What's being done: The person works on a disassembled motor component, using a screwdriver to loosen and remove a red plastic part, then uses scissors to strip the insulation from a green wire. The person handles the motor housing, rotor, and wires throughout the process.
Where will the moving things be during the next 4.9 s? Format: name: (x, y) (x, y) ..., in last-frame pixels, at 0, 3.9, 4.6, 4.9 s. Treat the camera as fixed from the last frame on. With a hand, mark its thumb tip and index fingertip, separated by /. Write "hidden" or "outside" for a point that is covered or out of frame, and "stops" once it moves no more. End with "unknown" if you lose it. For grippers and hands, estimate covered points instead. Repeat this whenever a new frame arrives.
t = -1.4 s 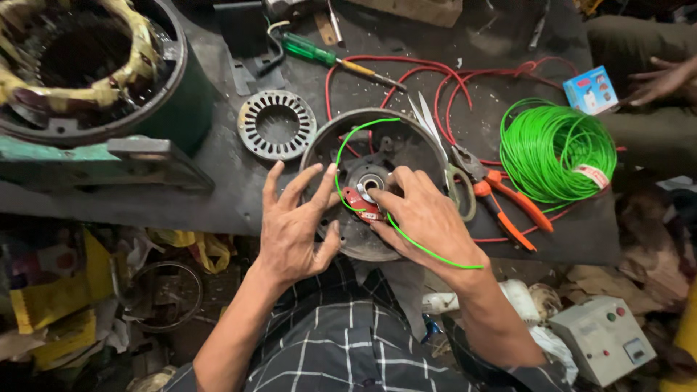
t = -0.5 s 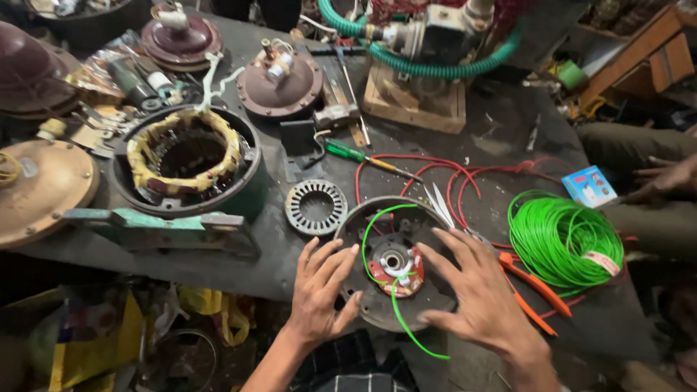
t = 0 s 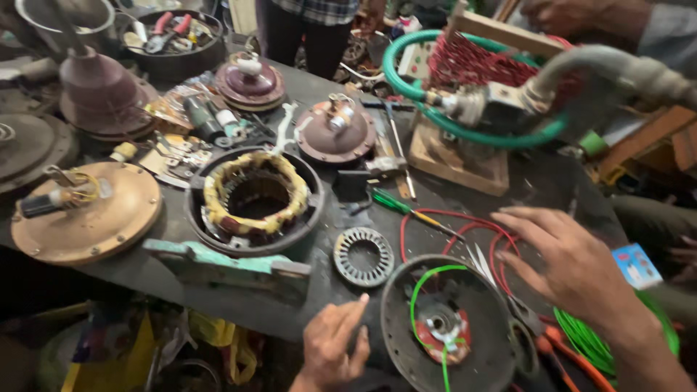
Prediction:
right hand: (500, 259)/(500, 216) (296, 124)/(287, 117) (313, 129)/(305, 123) (306, 124)/(296, 115)

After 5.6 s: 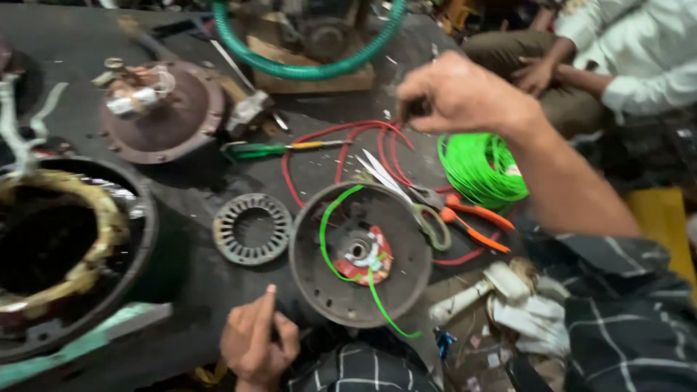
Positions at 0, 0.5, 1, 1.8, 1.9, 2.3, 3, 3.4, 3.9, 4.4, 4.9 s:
small metal screw: hidden hidden hidden hidden hidden hidden (395, 343) (380, 342) (389, 335) (387, 334) (411, 288)
left hand: (276, 311)/(269, 287) (249, 300)/(249, 279) (242, 296)/(242, 274) (245, 291)/(246, 271) (247, 290)/(248, 270) (248, 286)/(249, 268) (389, 346)/(384, 296) (376, 349)/(352, 282) (376, 342)/(340, 276) (379, 341)/(358, 287) (393, 335)/(399, 296)
right hand: (409, 126)/(400, 107) (426, 247)/(427, 238) (418, 240)/(423, 233) (427, 218)/(416, 210) (428, 219)/(417, 212) (428, 218)/(428, 210) (400, 340)/(398, 328) (388, 344)/(384, 334) (404, 343)/(399, 335) (393, 338)/(392, 326) (419, 295)/(416, 284)

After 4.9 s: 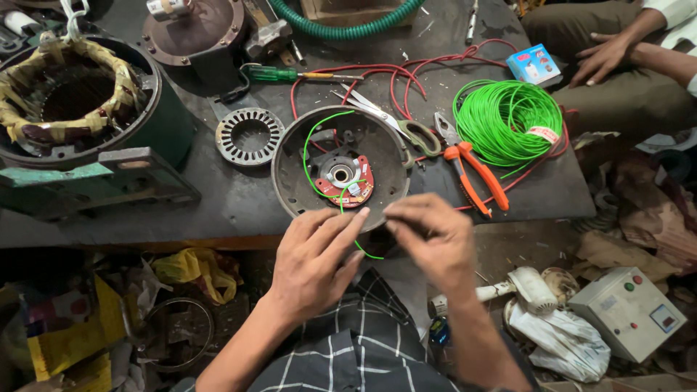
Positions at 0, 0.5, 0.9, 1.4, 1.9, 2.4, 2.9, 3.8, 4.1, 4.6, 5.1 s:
small metal screw: (384, 218) (385, 156) (373, 155) (369, 170) (368, 164) (359, 163) (357, 171) hidden hidden hidden hidden
left hand: (357, 257)/(361, 210) (355, 258)/(367, 210) (358, 253)/(366, 188) (347, 256)/(361, 190) (343, 255)/(357, 193) (340, 249)/(356, 190) (340, 250)/(354, 192) (350, 253)/(353, 191) (349, 250)/(352, 188) (350, 249)/(353, 187) (354, 246)/(357, 186)
right hand: (393, 227)/(390, 214) (389, 159)/(383, 147) (388, 159)/(374, 152) (392, 175)/(374, 171) (388, 172)/(373, 160) (366, 169)/(354, 146) (369, 167)/(354, 157) (370, 168)/(367, 164) stops

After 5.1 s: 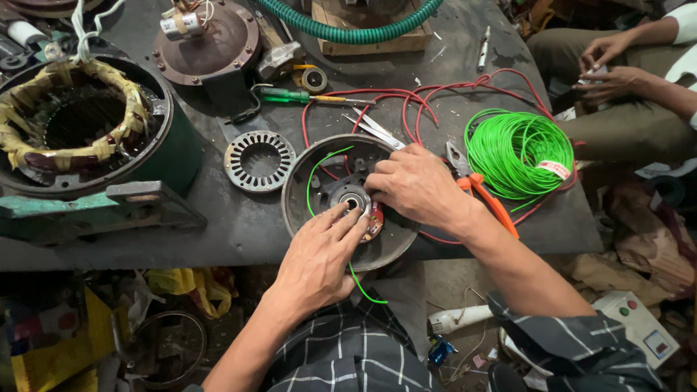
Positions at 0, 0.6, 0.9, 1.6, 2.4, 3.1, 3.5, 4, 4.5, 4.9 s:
green-handled screwdriver: (313, 98) (313, 98) (313, 98) (313, 98) (313, 98) (313, 98) (313, 98) (313, 98) (316, 100) (353, 77)
right hand: (376, 199)/(378, 191) (377, 199)/(378, 191) (380, 198)/(378, 191) (377, 200)/(379, 190) (378, 201)/(381, 190) (378, 200)/(382, 191) (378, 200)/(385, 190) (380, 199)/(384, 191) (339, 113)/(328, 93) (363, 90)/(360, 74)

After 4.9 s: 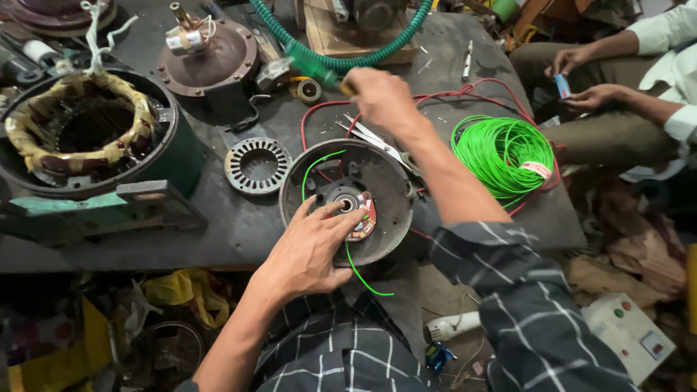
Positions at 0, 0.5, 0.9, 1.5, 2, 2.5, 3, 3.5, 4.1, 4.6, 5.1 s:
green-handled screwdriver: (341, 85) (396, 156) (400, 153) (387, 163) (382, 156) (376, 155) (378, 157) (399, 144) (401, 140) (387, 148) (389, 144)
right hand: (350, 97)/(347, 82) (384, 160)/(434, 81) (388, 157)/(450, 91) (382, 168)/(421, 102) (387, 153)/(391, 93) (379, 150)/(370, 94) (383, 157)/(373, 109) (408, 136)/(423, 79) (412, 130)/(429, 72) (388, 148)/(388, 100) (396, 144)/(407, 93)

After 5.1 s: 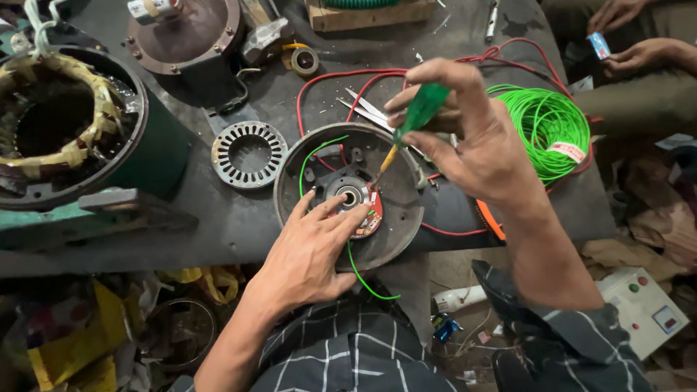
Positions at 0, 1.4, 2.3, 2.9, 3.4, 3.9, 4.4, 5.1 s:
green-handled screwdriver: (399, 143) (386, 156) (408, 150) (477, 139) stops
red switch plate with green wires: (369, 219) (366, 220) (362, 219) (342, 216) stops
left hand: (352, 276)/(365, 201) (349, 277)/(363, 198) (348, 271)/(364, 193) (346, 272)/(313, 177) (347, 276)/(311, 175) (337, 278)/(311, 167) (337, 281)/(307, 167) (342, 283)/(307, 171)
right hand: (407, 137)/(423, 77) (388, 155)/(388, 100) (401, 146)/(438, 80) (487, 154)/(502, 149) (412, 189)/(413, 175) (330, 224)/(333, 191) (330, 226)/(336, 194) (330, 226)/(334, 200)

